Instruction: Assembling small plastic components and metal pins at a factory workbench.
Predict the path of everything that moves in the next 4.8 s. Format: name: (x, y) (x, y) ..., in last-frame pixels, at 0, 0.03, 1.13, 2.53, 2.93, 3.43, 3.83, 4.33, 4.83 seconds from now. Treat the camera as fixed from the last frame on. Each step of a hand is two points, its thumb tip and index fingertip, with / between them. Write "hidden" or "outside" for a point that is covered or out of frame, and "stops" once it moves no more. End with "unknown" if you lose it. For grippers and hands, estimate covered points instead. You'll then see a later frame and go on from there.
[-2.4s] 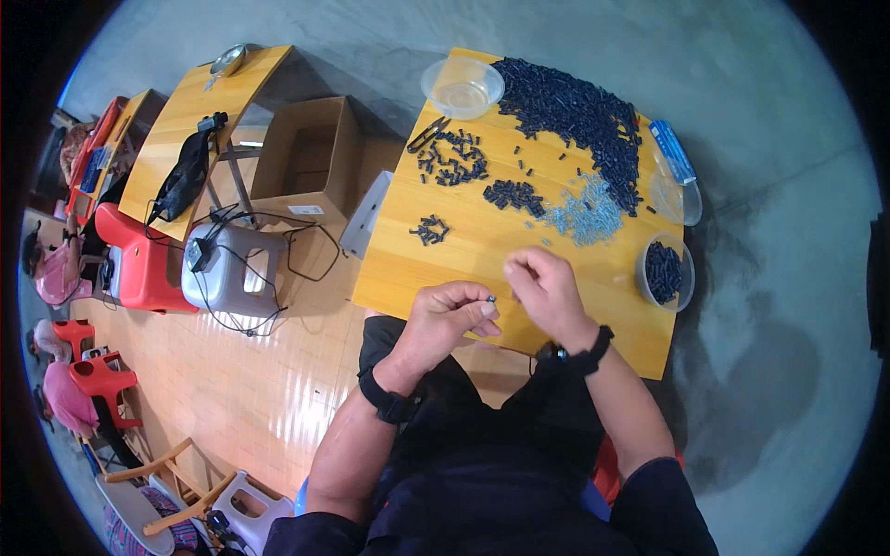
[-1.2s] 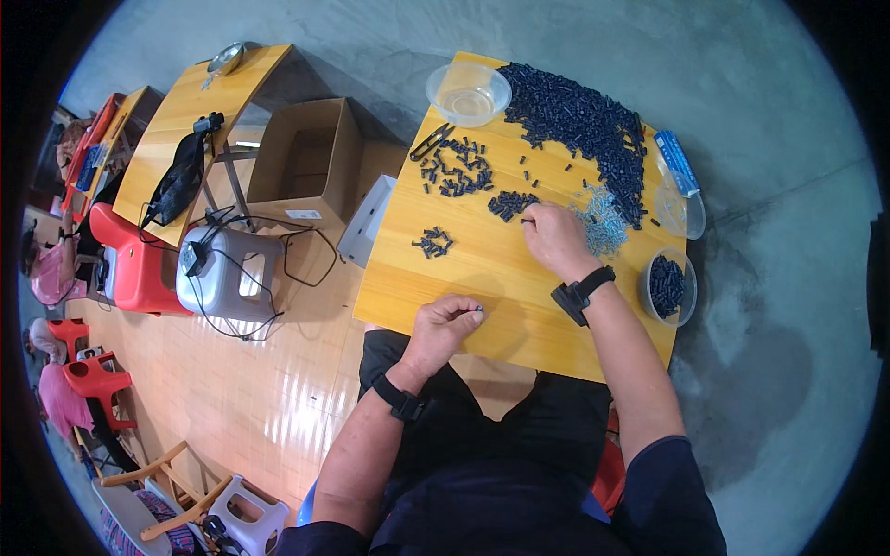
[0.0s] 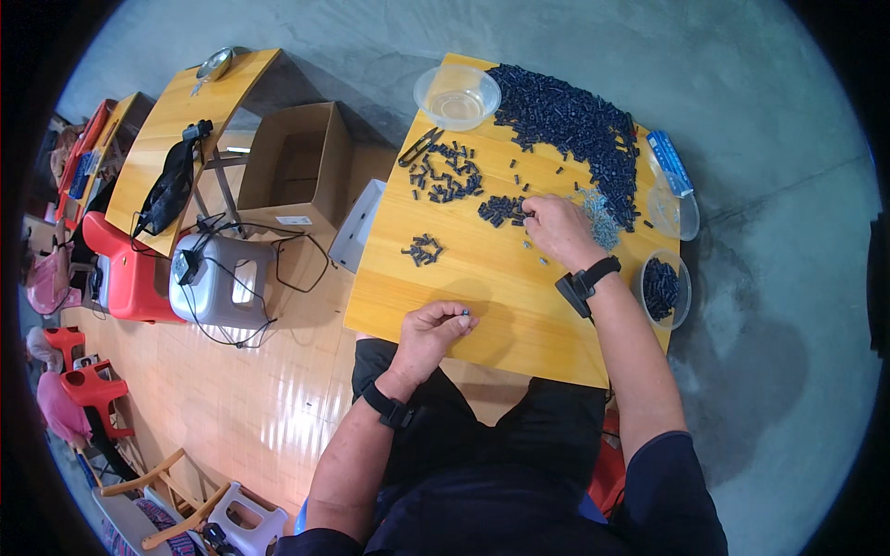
dark plastic sleeve with light blue insert: (464, 313) (465, 314) (496, 321) (514, 357) (513, 347) stops
small dark plastic plug: hidden hidden (528, 297) (523, 358) stops
left hand: (463, 319)/(469, 312) (463, 319)/(468, 312) (491, 328)/(498, 319) (510, 364)/(516, 364) (508, 354)/(516, 354) (508, 351)/(516, 347) stops
right hand: (533, 220)/(529, 213) (533, 220)/(529, 213) (539, 298)/(533, 296) (539, 355)/(529, 358) (534, 346)/(528, 353) (530, 343)/(524, 347) (532, 340)/(525, 347) (536, 340)/(531, 347) (538, 346)/(531, 353)

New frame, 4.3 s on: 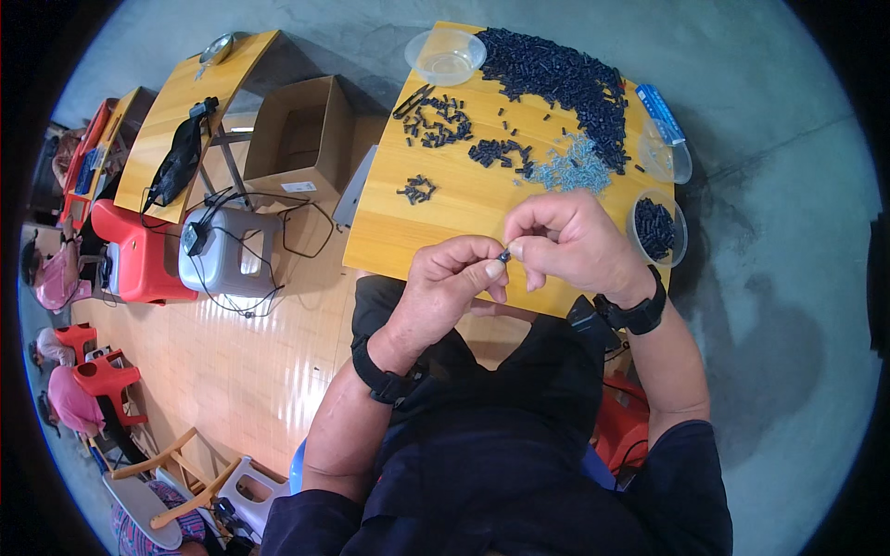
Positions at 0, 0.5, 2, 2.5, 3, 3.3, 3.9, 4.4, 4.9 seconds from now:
left hand: (497, 264)/(506, 259) (495, 263)/(507, 262) (511, 266)/(521, 263) (512, 269)/(522, 266) (515, 260)/(525, 257) (515, 263)/(521, 255) (515, 269)/(523, 260) (509, 272)/(520, 260) (508, 280)/(519, 268)
right hand: (518, 245)/(514, 253) (520, 249)/(514, 258) (527, 243)/(517, 253) (525, 239)/(521, 248) (531, 230)/(529, 238) (533, 231)/(531, 248) (527, 235)/(515, 275) (518, 242)/(510, 282) (519, 236)/(507, 290)

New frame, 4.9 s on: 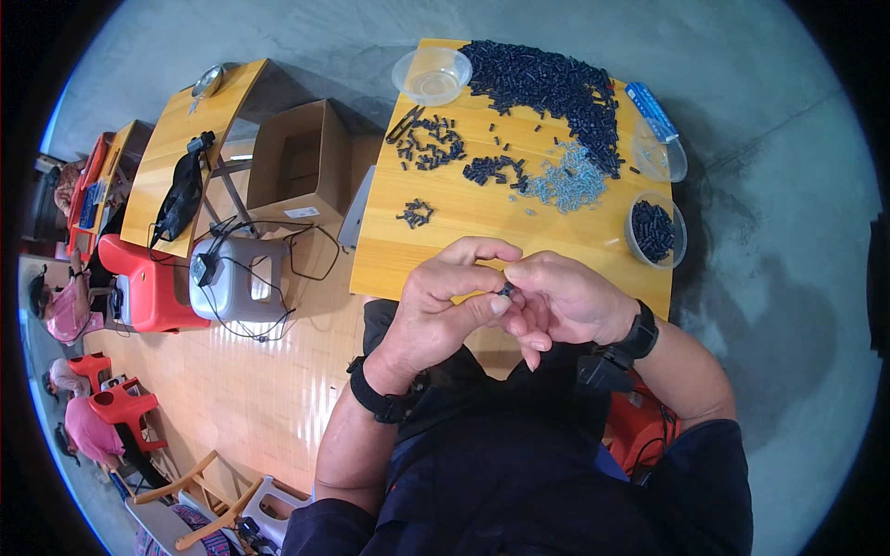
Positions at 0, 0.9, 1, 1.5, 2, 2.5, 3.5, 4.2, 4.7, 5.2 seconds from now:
dark plastic sleeve with light blue insert: (505, 292) (513, 299) (512, 299) (510, 301) (502, 299) (495, 297) (495, 278) (497, 266) (499, 271) (509, 295)
small dark plastic plug: (508, 289) (514, 297) (514, 297) (511, 300) (503, 298) (496, 296) (496, 276) (498, 271) (499, 267) (510, 294)
left hand: (504, 303)/(515, 291) (506, 307)/(517, 303) (506, 306)/(515, 305) (512, 316)/(522, 305) (512, 318)/(521, 306) (491, 310)/(506, 301) (491, 284)/(501, 285) (496, 271)/(503, 268) (499, 284)/(506, 275) (508, 309)/(518, 300)
right hand: (512, 260)/(504, 312) (515, 270)/(507, 327) (516, 270)/(508, 327) (509, 275)/(514, 332) (495, 280)/(524, 327) (496, 268)/(500, 319) (503, 266)/(490, 273) (505, 253)/(500, 264) (525, 229)/(515, 294) (516, 256)/(520, 327)

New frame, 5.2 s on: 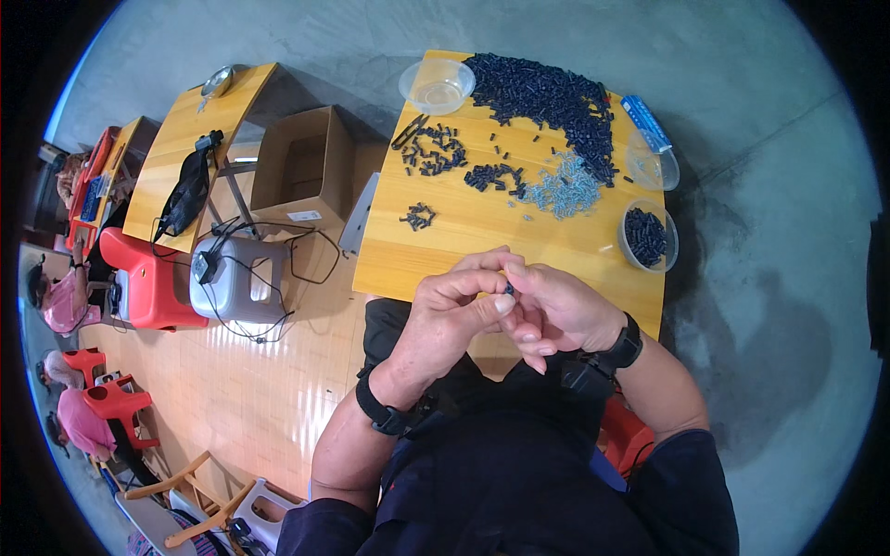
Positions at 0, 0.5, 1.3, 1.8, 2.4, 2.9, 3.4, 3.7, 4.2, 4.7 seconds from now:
dark plastic sleeve: hidden hidden hidden hidden hidden hidden (498, 222) (496, 253) (498, 303) hidden
left hand: (506, 302)/(516, 293) (512, 307)/(526, 298) (494, 309)/(507, 299) (478, 278)/(476, 270) (461, 262)/(463, 263) (462, 261)/(465, 264) (460, 259)/(463, 260) (457, 253)/(463, 262) (489, 299)/(491, 302) (491, 305)/(496, 309)
right hand: (514, 252)/(518, 320) (498, 270)/(522, 322) (502, 277)/(497, 322) (630, 235)/(636, 234) (516, 192)/(514, 191) (505, 190)/(507, 187) (503, 227)/(499, 223) (506, 253)/(500, 251) (507, 308)/(499, 304) (501, 314)/(493, 307)

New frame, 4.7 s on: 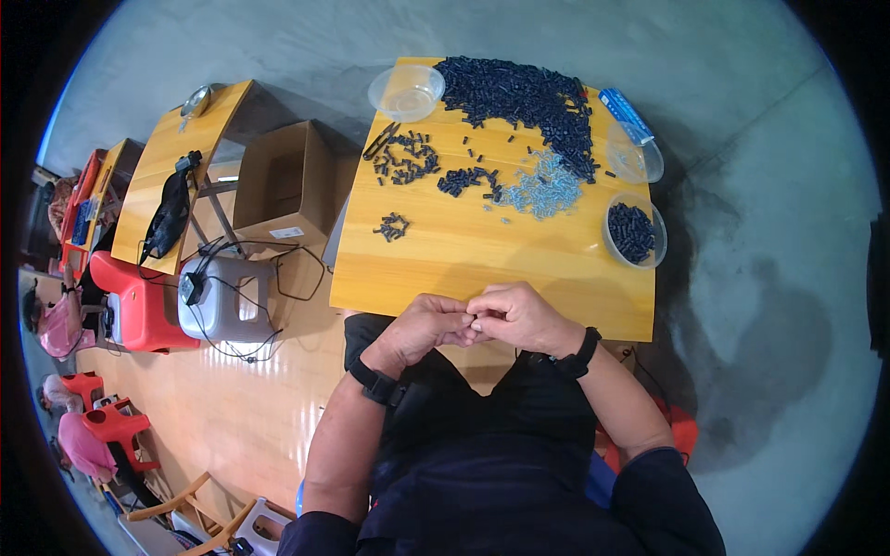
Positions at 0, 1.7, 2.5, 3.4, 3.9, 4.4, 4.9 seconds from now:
left hand: (471, 314)/(477, 318) (462, 287)/(464, 291) stops
right hand: (482, 323)/(473, 316) (506, 225)/(508, 223) (514, 228)/(518, 228) (628, 142)/(629, 145) (511, 198)/(512, 196) (501, 214)/(504, 216) (520, 222)/(519, 220)

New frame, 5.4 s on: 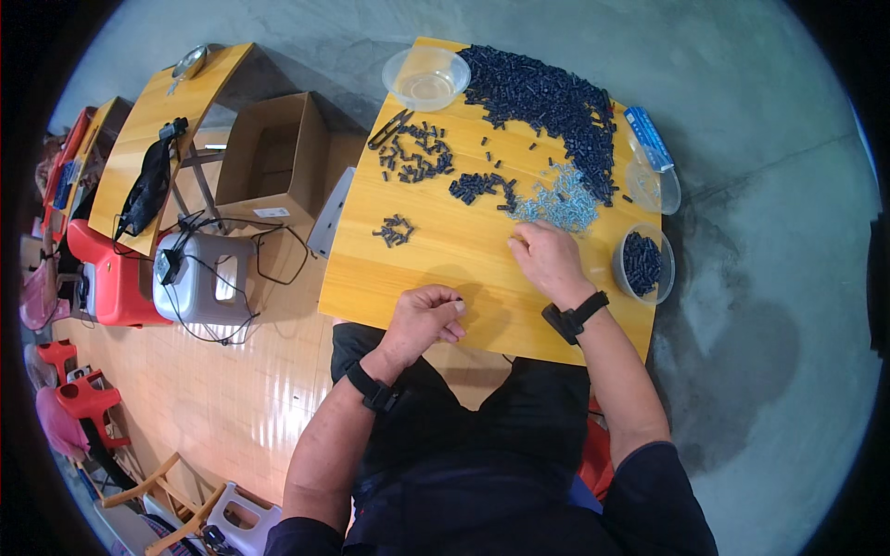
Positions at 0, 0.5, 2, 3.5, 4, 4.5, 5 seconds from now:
dark plastic sleeve: (459, 299) (458, 300) hidden (497, 335) stops
left hand: (461, 305)/(463, 304) (460, 305)/(462, 307) (491, 334)/(496, 342) (496, 342)/(499, 341) (495, 341)/(496, 342) (497, 346)/(498, 347) (497, 344)/(503, 337)
right hand: (519, 240)/(521, 240) (521, 232)/(523, 236) (508, 344)/(507, 340) (517, 338)/(513, 335) (510, 350)/(518, 343) (511, 349)/(508, 343) (512, 342)/(510, 333)

